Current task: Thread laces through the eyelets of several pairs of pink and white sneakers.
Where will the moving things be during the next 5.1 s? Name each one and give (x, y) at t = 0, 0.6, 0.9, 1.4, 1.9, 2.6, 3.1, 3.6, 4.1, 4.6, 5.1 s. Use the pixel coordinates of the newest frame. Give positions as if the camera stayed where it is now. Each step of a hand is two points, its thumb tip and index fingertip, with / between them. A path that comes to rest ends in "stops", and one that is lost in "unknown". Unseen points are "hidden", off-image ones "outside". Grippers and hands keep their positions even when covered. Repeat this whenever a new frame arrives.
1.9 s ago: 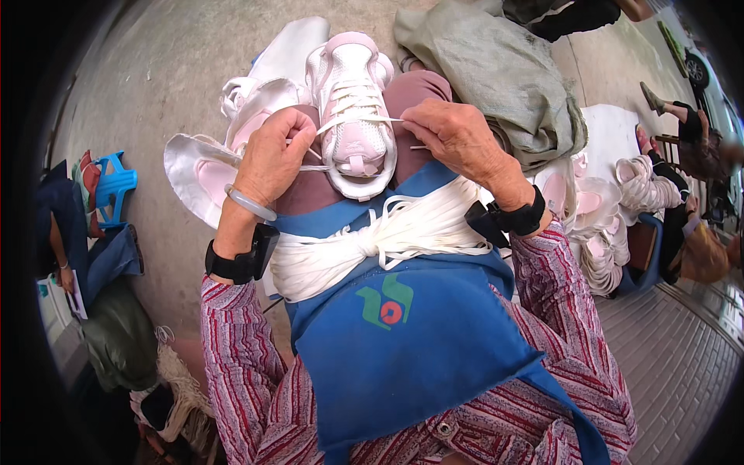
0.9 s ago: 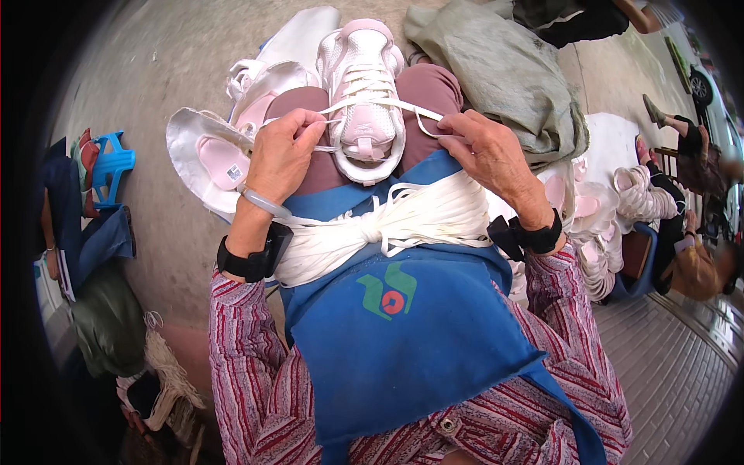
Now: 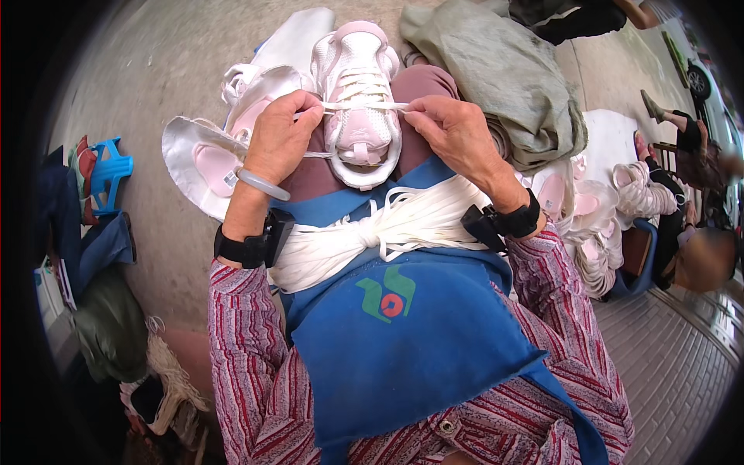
white shoelace: (362, 105) (362, 104) (360, 104) (360, 102) (359, 95) (356, 99) (353, 104) (360, 103) (353, 111) (355, 150) (347, 125)
left hand: (316, 111)/(314, 114) (325, 105)/(324, 114) (327, 109)/(324, 106) (326, 128)/(322, 103) (330, 127)/(339, 112) (344, 130)/(342, 123) (417, 279)/(432, 264) (368, 134)/(394, 149) (404, 182)/(415, 198) (393, 180)/(409, 205) (398, 223)/(398, 227)
right hand: (412, 117)/(414, 116) (407, 111)/(410, 107) (400, 108)/(405, 104) (393, 124)/(408, 109) (398, 124)/(391, 107) (392, 128)/(392, 122) (383, 145)/(372, 158) (312, 290)/(310, 283) (389, 139)/(388, 138) (350, 109)/(356, 97) (347, 98)/(354, 90)

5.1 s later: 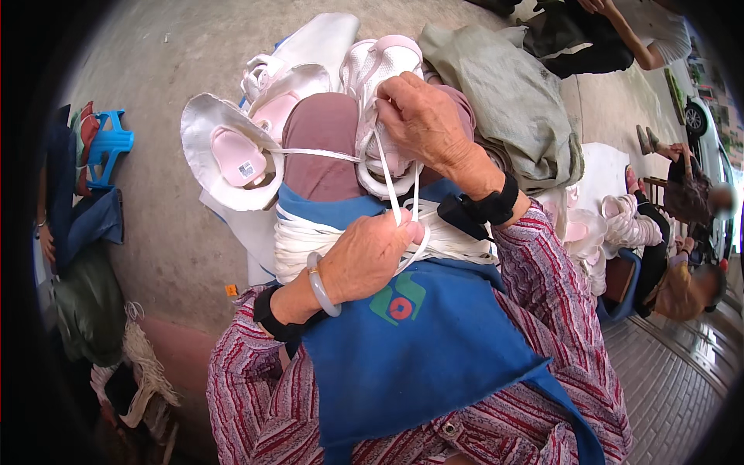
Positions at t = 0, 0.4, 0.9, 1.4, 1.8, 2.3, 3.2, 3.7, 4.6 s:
white shoelace: (378, 134) (391, 117) (395, 114) (388, 112) (388, 112) (390, 113) (393, 117) (390, 119) (381, 112)
left hand: (419, 231)/(415, 237) (394, 219)/(394, 235) (347, 147)/(338, 142) (351, 118)/(352, 124) (358, 100)/(354, 118) (359, 159)/(347, 141) (357, 164)/(350, 164) (346, 144)/(338, 165) (357, 94)/(352, 112)
right hand: (379, 108)/(386, 101) (431, 140)/(431, 141) (435, 118)/(436, 113) (426, 113)/(419, 104) (444, 98)/(425, 92) (456, 110)/(449, 103) (430, 110)/(426, 109) (452, 110)/(444, 97) (392, 144)/(396, 134)

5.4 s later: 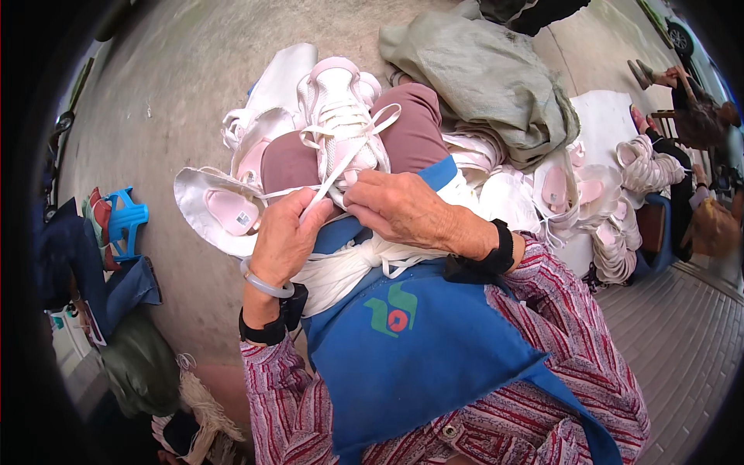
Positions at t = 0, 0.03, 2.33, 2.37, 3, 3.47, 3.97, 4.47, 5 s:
white shoelace: (349, 134) (349, 133) (350, 151) (350, 151) (348, 146) (349, 147) (349, 147) (347, 143) (347, 142)
left hand: (332, 211)/(327, 207) (332, 210)/(327, 207) (252, 208)/(262, 227) (252, 206)/(261, 225) (216, 184)/(228, 200) (231, 175)/(235, 169) (297, 184)/(295, 184) (303, 166)/(301, 165) (303, 156)/(303, 157)
right hand: (357, 214)/(356, 205) (356, 213)/(355, 205) (439, 124)/(442, 141) (439, 123)/(441, 141) (451, 122)/(450, 121) (431, 186)/(420, 174) (424, 192)/(423, 187) (405, 138)/(403, 128) (398, 139)/(399, 135)

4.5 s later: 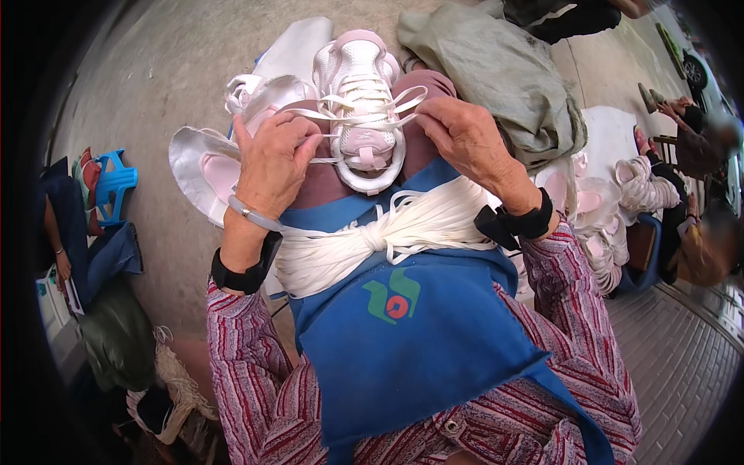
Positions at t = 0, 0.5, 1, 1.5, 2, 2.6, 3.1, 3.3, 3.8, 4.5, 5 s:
left hand: (313, 137)/(311, 136) (313, 126)/(313, 127) (319, 128)/(315, 132) (322, 131)/(319, 135) (329, 133)/(324, 132) (332, 140)/(326, 135) (327, 132)/(329, 123) (330, 137)/(340, 130) (379, 143)/(383, 136) (373, 129)/(365, 125) (338, 87)/(341, 98)
right hand: (424, 122)/(423, 112) (418, 122)/(418, 118) (415, 124)/(416, 120) (415, 123)/(416, 121) (413, 121)/(414, 120) (406, 126)/(409, 124) (398, 144)/(416, 124) (399, 143)/(412, 124) (401, 140)/(406, 130) (428, 117)/(429, 92) (419, 90)/(413, 78)

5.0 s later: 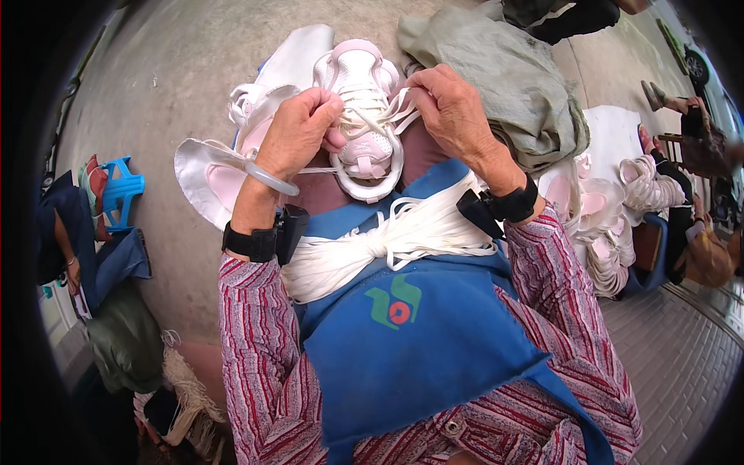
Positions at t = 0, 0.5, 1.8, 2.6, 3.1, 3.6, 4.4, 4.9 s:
white shoelace: (366, 117) (365, 120) (364, 122) (370, 114) (365, 105) (357, 100) (366, 109) hidden
unlaced pink and white sneaker upper: (215, 181) (215, 181) (215, 181) (215, 181) (215, 181) (215, 181) (215, 181) (267, 151)
left hand: (337, 96)/(341, 106) (334, 107)/(333, 112) (323, 122)/(320, 116) (358, 142)/(353, 136) (346, 99)/(339, 101) (339, 108)/(334, 114) (394, 187)/(386, 180) (200, 212)/(220, 182)
right hand: (417, 97)/(411, 85) (410, 103)/(399, 93) (398, 76)/(392, 64) (391, 55)/(387, 49) (378, 136)/(383, 124) (368, 90)/(377, 84) (440, 104)/(427, 96) (375, 119)/(379, 90)

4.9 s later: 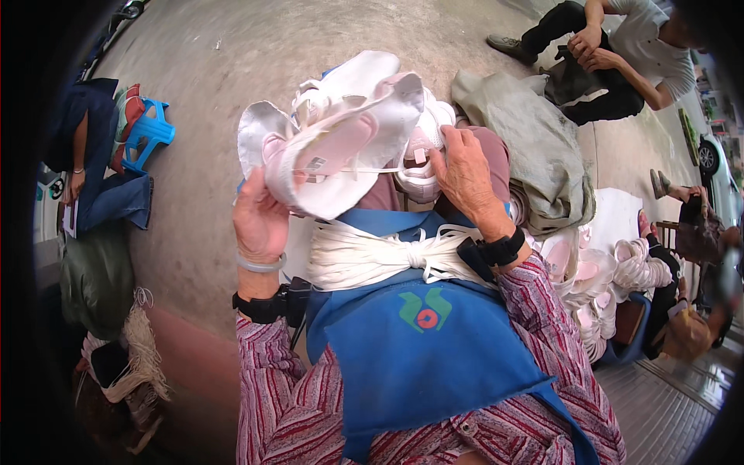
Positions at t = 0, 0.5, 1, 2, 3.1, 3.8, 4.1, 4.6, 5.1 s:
unlaced pink and white sneaker upper: (342, 146) (419, 141) (419, 145) (414, 151) (409, 152) (377, 140) (413, 154) (420, 144) (422, 147)
left hand: (259, 175)/(284, 157) (249, 199)/(248, 196) (228, 160)/(225, 156) (388, 168)/(400, 141) (399, 206)/(403, 172) (377, 180)/(374, 140) (398, 217)/(420, 200) (418, 215)/(431, 209) (405, 181)/(433, 144)
right hand: (435, 152)/(445, 129) (433, 147)/(448, 131) (443, 143)/(451, 144) (441, 184)/(449, 181) (449, 147)/(440, 155) (445, 121)/(437, 120) (445, 130)/(437, 130) (434, 135)/(451, 137) (437, 174)/(452, 145)

